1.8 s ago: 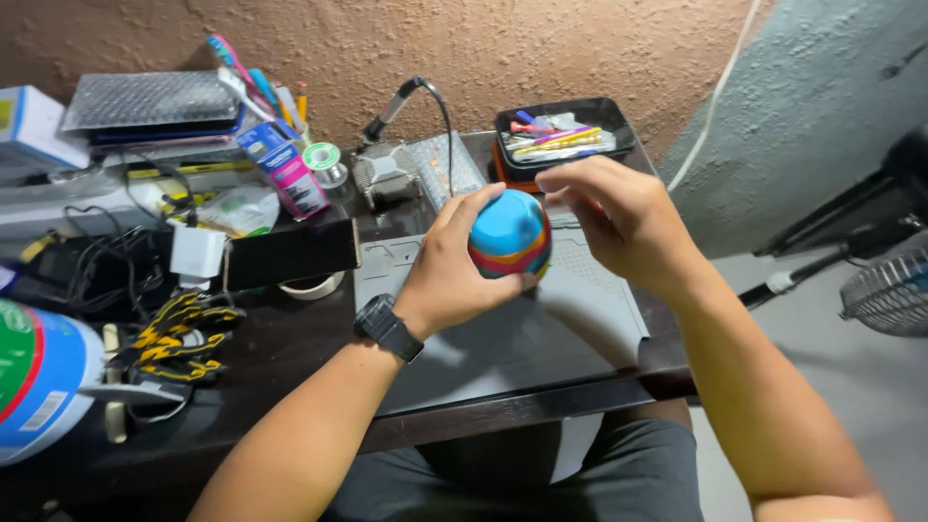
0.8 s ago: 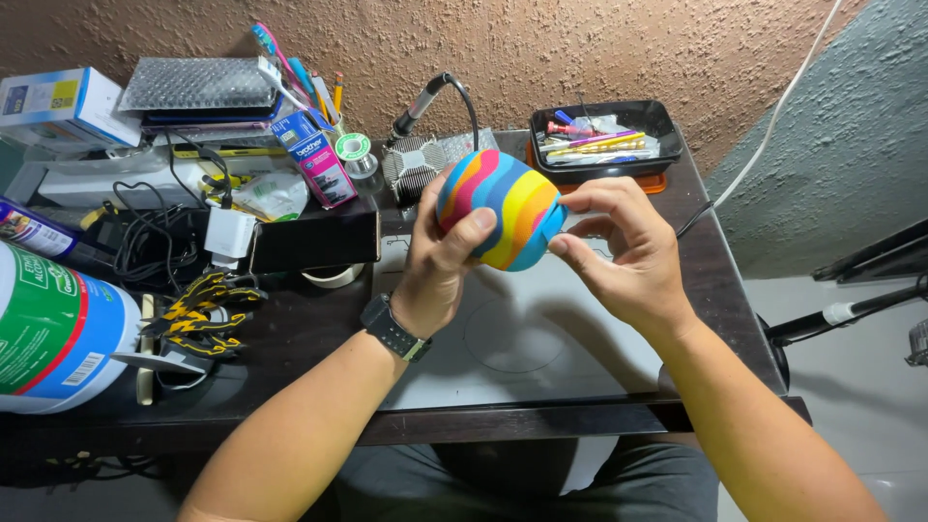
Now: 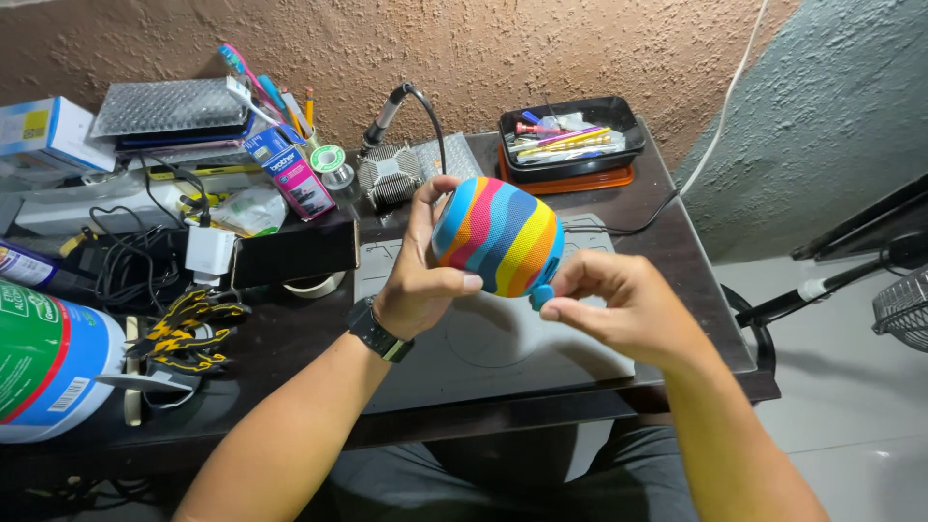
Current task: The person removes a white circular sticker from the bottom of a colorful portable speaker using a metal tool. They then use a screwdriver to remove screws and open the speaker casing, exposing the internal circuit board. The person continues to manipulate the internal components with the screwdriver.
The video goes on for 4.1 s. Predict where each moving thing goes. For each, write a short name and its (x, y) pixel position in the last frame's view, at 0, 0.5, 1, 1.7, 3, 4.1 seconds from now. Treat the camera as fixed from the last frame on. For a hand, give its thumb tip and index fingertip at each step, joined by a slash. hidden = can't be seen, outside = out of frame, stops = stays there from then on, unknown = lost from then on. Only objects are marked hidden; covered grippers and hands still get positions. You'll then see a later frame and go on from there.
colorful striped portable speaker: (497, 238) (501, 242) (507, 242) (523, 242) (491, 291) (480, 296)
white circular sticker: hidden hidden hidden (573, 277) (494, 277) (479, 280)
left hand: (479, 290)/(452, 184) (473, 277)/(464, 183) (482, 281)/(470, 186) (505, 243)/(495, 203) (483, 342)/(502, 234) (490, 336)/(503, 241)
right hand: (546, 310)/(550, 300) (551, 316)/(559, 283) (559, 274)/(566, 262) (579, 230)/(551, 190) (588, 236)/(570, 228) (569, 145)/(574, 143)

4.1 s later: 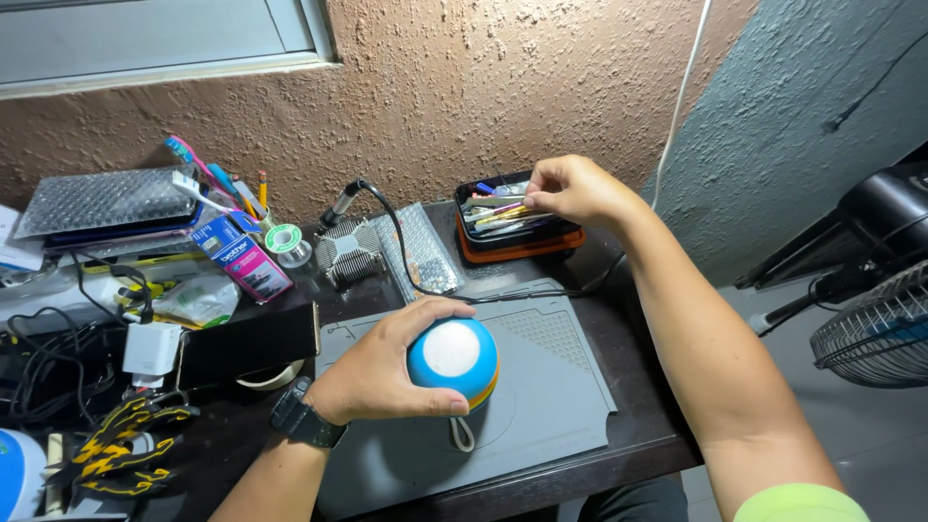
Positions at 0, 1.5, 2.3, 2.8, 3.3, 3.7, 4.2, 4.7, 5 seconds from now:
colorful striped portable speaker: (454, 365) (488, 351) (491, 352) (478, 335) (476, 333) (469, 334) stops
white circular sticker: (451, 349) (488, 345) (492, 346) (476, 326) (472, 322) (465, 320) stops
metal tweezers: (497, 202) (566, 350) (558, 347) (546, 363) (543, 340) (530, 348) (533, 338) (534, 351) (534, 338)
left hand: (467, 408)/(472, 306) (500, 401)/(498, 306) (502, 400)/(503, 305) (499, 379)/(487, 277) (497, 378)/(486, 280) (488, 377)/(482, 281) stops
right hand: (526, 203)/(530, 200) (530, 362)/(539, 356) (523, 362)/(528, 352) (505, 359)/(518, 358) (499, 343)/(510, 338) (486, 347)/(497, 340) (489, 347)/(499, 336) (487, 360)/(501, 347) (491, 343)/(506, 336)

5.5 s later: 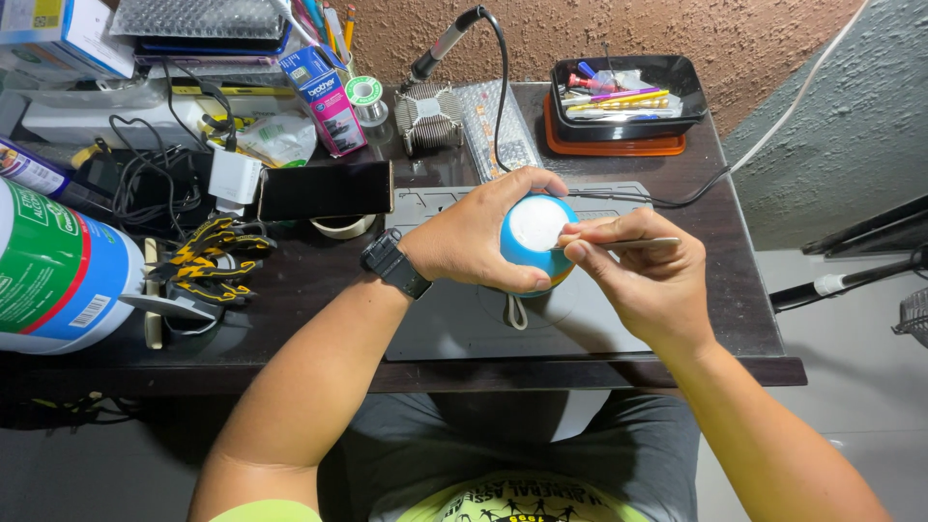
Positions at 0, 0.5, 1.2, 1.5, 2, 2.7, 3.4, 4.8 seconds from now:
colorful striped portable speaker: (539, 242) (540, 242) (538, 240) (538, 239) (539, 239) (541, 240) (541, 241) (528, 259)
metal tweezers: (618, 245) (612, 252) (607, 252) (608, 250) (615, 240) (602, 261) (609, 243) (610, 288)
left hand: (549, 286)/(565, 187) (549, 289)/(565, 190) (550, 281)/(565, 187) (548, 281)/(564, 188) (551, 286)/(568, 189) (550, 283)/(568, 189) (553, 285)/(568, 190) (541, 218)/(568, 193)
right hand: (566, 249)/(584, 240) (555, 255)/(574, 244) (555, 246)/(576, 242) (554, 241)/(577, 239) (557, 244)/(580, 238) (541, 258)/(561, 250) (548, 237)/(573, 235) (548, 254)/(541, 242)

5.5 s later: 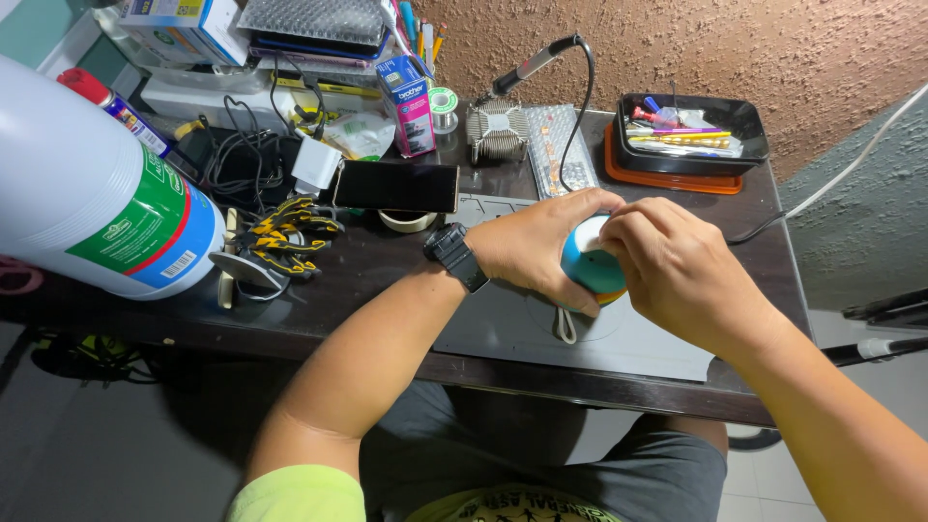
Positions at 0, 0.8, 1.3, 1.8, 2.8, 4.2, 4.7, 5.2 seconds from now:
colorful striped portable speaker: (594, 262) (597, 259) (598, 262) (599, 266) (599, 263) (560, 260) stops
white circular sticker: (590, 233) (589, 229) (596, 225) (606, 224) (608, 212) (585, 178) (414, 134) (390, 253)
left hand: (593, 312)/(628, 218) (588, 309)/(627, 220) (595, 316)/(633, 207) (593, 316)/(627, 206) (592, 314)/(627, 219) (568, 178)/(566, 172) (403, 156)/(403, 140) (375, 264)/(368, 240)
right hand: (608, 237)/(615, 240) (617, 240)/(602, 232) (620, 214)/(609, 209) (633, 212)/(622, 210) (636, 196)/(628, 196) (620, 204)/(617, 187) (611, 207)/(603, 212) (609, 198)/(600, 201)

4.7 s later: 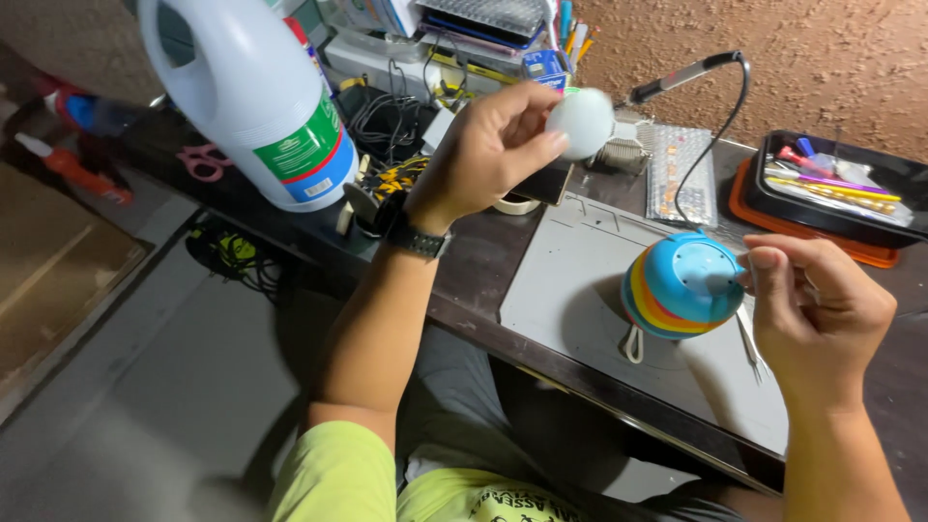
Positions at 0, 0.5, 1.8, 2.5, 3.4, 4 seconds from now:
colorful striped portable speaker: (684, 286) (684, 286) (696, 317) (699, 296) (702, 290) (709, 290)
white circular sticker: (580, 123) (504, 236) stops
metal tweezers: (748, 338) (748, 338) (748, 338) (748, 338) (748, 338) (774, 330)
gold precision screwdriver: hidden hidden hidden hidden (827, 189) (822, 271)
left hand: (566, 140)/(571, 126) (491, 241)/(490, 218) (719, 353)/(770, 287) (725, 329)/(766, 264) (727, 323)/(769, 261) (738, 326)/(784, 255)
right hand: (765, 245)/(753, 249) (763, 237)/(751, 238) outside (847, 205)/(839, 197) (870, 197)/(860, 198) (807, 324)/(793, 301)

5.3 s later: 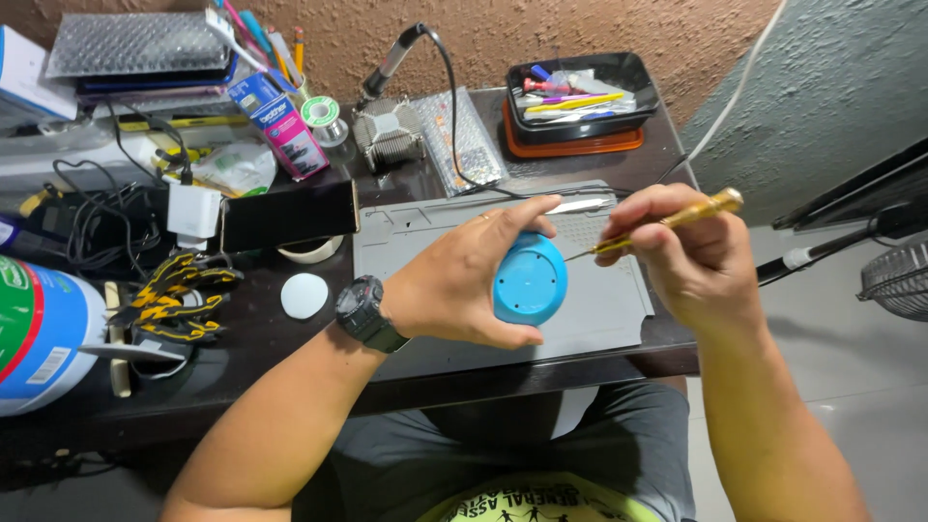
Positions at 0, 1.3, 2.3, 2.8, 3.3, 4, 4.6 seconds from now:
colorful striped portable speaker: (528, 280) (516, 255) (507, 261) (507, 266) (502, 264) (494, 252) (491, 246)
gold precision screwdriver: (660, 228) (527, 143) (574, 127) (588, 131) (555, 96) hidden hidden
black plastic tool tray: (581, 96) (581, 96) (581, 96) (581, 96) (581, 96) (577, 112) (580, 117)
left hand: (538, 345)/(555, 204) (536, 302)/(528, 200) (525, 316)/(528, 183) (525, 318)/(528, 192) (520, 319)/(523, 200) (516, 304)/(518, 189) (509, 300)/(516, 191)
right hand: (646, 229)/(622, 217) (521, 180)/(507, 95) (560, 126)/(612, 41) (591, 113)/(617, 71) (569, 95)/(557, 93) (575, 160)/(578, 163) (570, 169)/(569, 172)

